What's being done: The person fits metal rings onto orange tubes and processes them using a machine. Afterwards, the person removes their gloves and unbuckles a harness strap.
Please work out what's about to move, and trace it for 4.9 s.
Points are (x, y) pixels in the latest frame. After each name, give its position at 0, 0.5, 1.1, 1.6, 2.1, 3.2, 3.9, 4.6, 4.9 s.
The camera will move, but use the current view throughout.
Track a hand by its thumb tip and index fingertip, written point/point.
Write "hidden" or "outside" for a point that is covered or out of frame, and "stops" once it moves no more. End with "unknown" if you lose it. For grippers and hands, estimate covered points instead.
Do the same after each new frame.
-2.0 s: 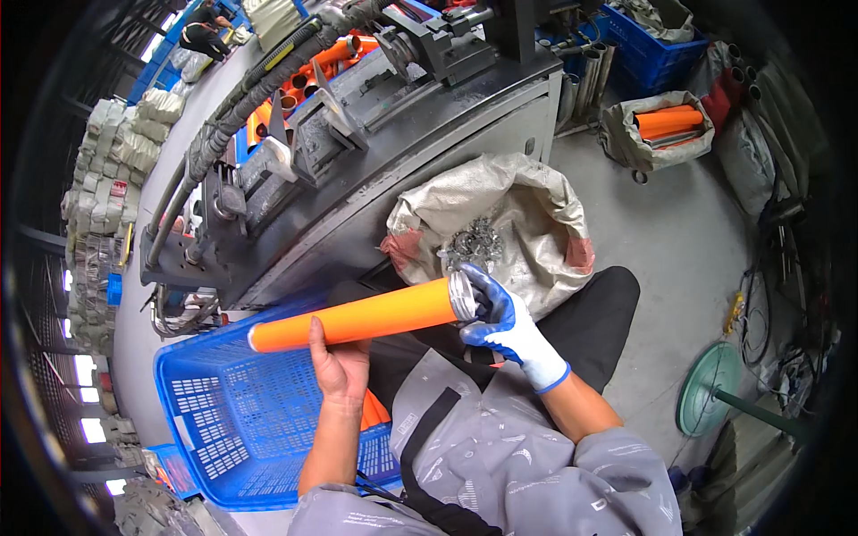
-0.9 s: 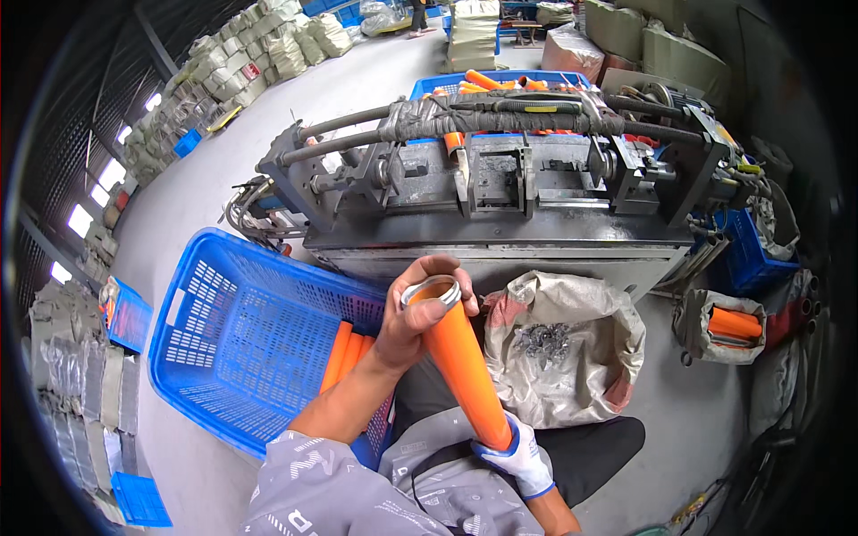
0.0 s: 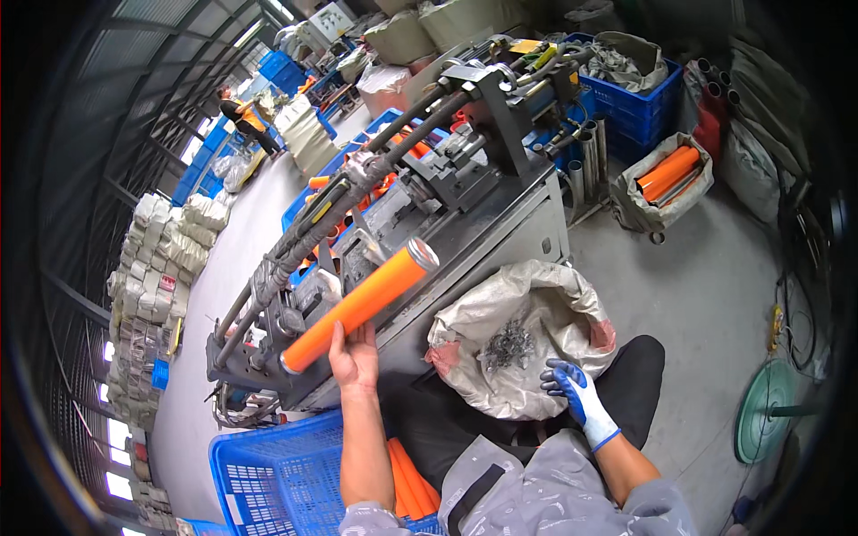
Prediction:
orange tube: (359, 306) (349, 256) (347, 263) stops
white woven sack: (520, 339) (520, 339) (520, 339) (520, 339) (518, 339) (507, 346) (529, 343) (668, 246) (691, 235)
metal ring: (422, 253) (403, 197) (409, 203) (396, 211) stops
metal ring: (286, 362) (292, 321) stops
metal ring: hidden hidden hidden hidden hidden (499, 348) (453, 360) (520, 374) (530, 378)
left hand: (334, 323)/(341, 311) (336, 258)/(346, 257) (343, 251)/(357, 251) (429, 338)/(390, 325) (456, 345)/(449, 330) (498, 354)/(492, 344) (445, 355)/(450, 355) (513, 372)/(515, 373) (523, 381)/(524, 381)
right hand: (556, 371)/(549, 364) (577, 379)/(572, 370) (581, 371)/(574, 365) (567, 354)/(564, 347) (513, 346)/(514, 325) (523, 349)/(525, 329) (602, 306)/(602, 297) (764, 276)/(751, 272) (768, 285)/(759, 271)

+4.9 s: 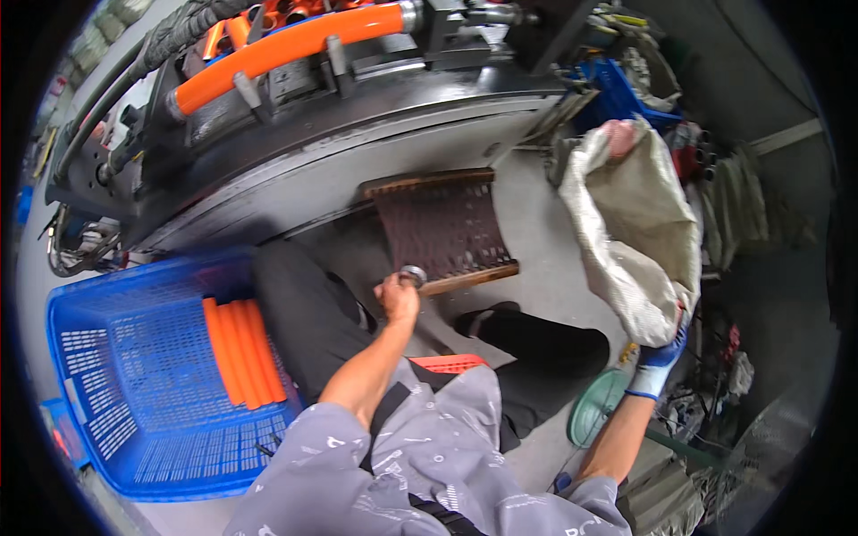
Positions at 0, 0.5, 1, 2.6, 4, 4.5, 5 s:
white woven sack: (633, 230) (613, 206) (617, 209) (571, 197) (569, 270) (584, 229) (574, 222)
metal ring: (412, 276) (460, 284) (307, 232) (303, 259) (372, 85) stops
brown woven folding stool: (442, 230) (487, 233) (472, 223) stops
left hand: (403, 277)/(403, 277) (451, 284)/(449, 281) (307, 223)/(318, 225) (300, 260)/(302, 262) (428, 166)/(414, 153) (471, 167)/(475, 125) (496, 188)/(495, 135)
right hand: (677, 313)/(674, 298) (655, 297)/(655, 279) (629, 320)/(637, 306) (591, 129)/(589, 111) (627, 344)/(624, 325) (617, 321)/(629, 310) (616, 316)/(628, 302)

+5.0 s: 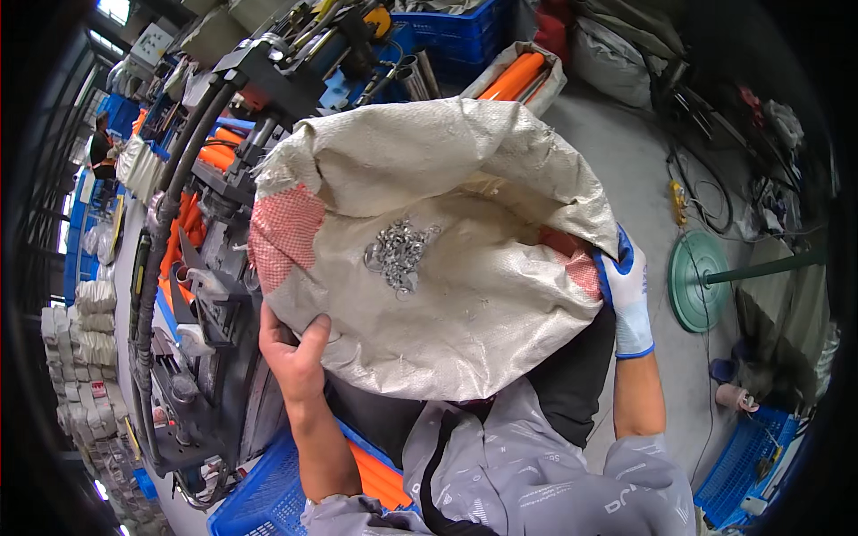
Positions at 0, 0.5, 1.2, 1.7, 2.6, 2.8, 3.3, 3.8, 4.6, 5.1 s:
white woven sack: (429, 251) (456, 303) (477, 322) (468, 259) (452, 354) (473, 426) (524, 535) (457, 529) stops
left hand: (322, 318)/(293, 281) (368, 347)/(351, 328) (372, 393)/(373, 385) (382, 357)/(377, 354) outside outside unknown
right hand: (596, 249)/(601, 220) (545, 236)/(547, 207) (498, 194)/(489, 168) (470, 135)/(453, 120) (385, 293)/(346, 310) (455, 502)/(413, 511) outside outside unknown

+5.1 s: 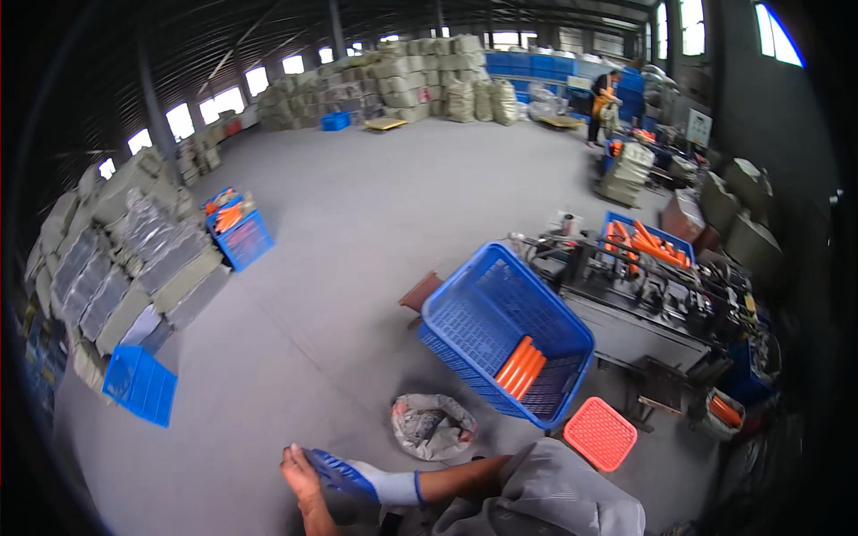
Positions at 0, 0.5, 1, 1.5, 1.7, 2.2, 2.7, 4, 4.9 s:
blue and white work glove: hidden hidden hidden outside (311, 493) (485, 461) (625, 427) hidden hidden
left hand: (294, 446)/(303, 456) (308, 470)/(313, 479) outside outside (296, 490)/(307, 503) (461, 418)/(458, 428) (426, 462)/(413, 454) outside/(520, 526) (285, 521)/(279, 507)
right hand: (330, 478)/(314, 458) (340, 466)/(325, 480) (301, 533)/outside outside (361, 521)/(350, 473) (496, 478)/(490, 475) (617, 432)/(617, 433) (577, 499)/(561, 519) (222, 488)/(225, 494)

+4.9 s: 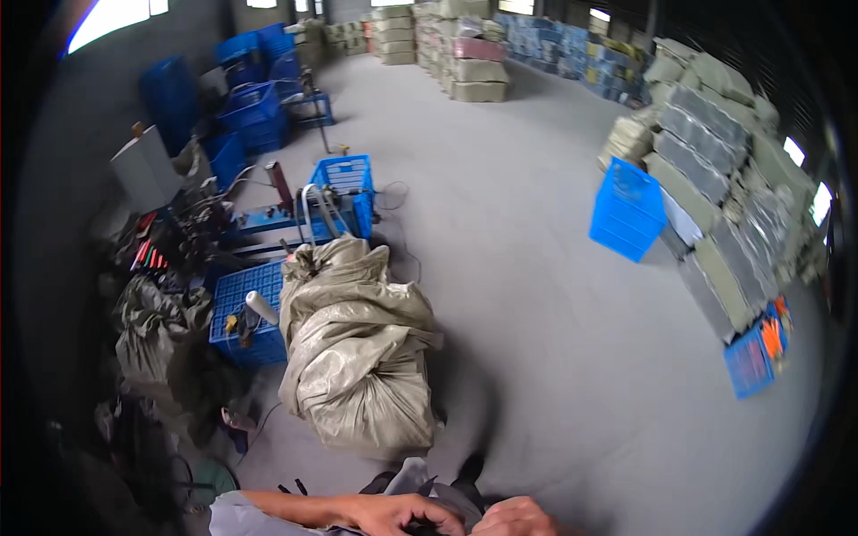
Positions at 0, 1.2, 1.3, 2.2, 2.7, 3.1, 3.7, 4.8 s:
left hand: outside (435, 394)/(415, 369) (450, 362)/(426, 343) (476, 321)/(447, 324) (508, 354)/(476, 348) (474, 453)/(448, 456) (579, 450)/(565, 445) (575, 272)/(579, 284)
right hand: outside (455, 330)/(453, 330) (454, 301)/(452, 301) (449, 297)/(446, 304) (467, 324)/(467, 329) (410, 166)/(408, 165) (309, 127)/(294, 107) unknown

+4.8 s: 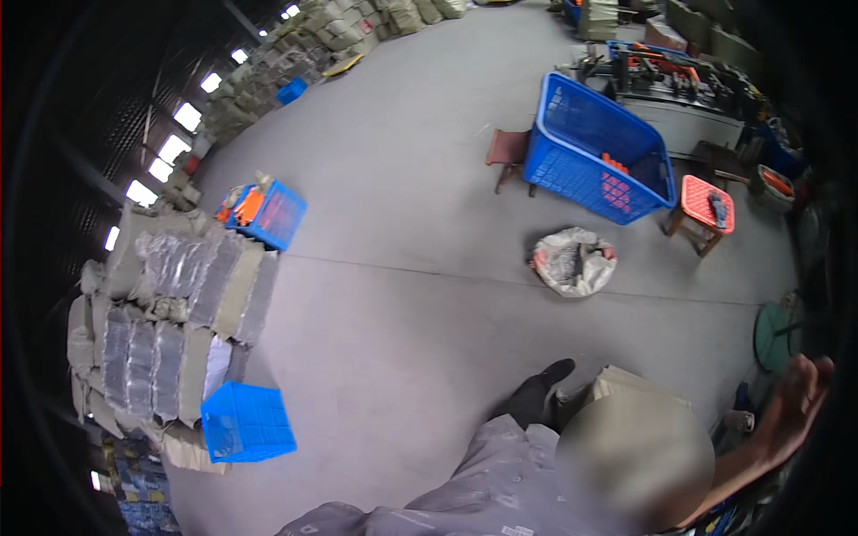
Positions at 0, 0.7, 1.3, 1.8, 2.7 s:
black pouch with buckle strap: hidden (726, 489) (696, 499) (705, 478) (675, 471)
left hand: (353, 459)/(357, 445) (496, 394)/(501, 377) (684, 500)/(678, 497) (769, 443)/(752, 458) (771, 408)/(764, 410)

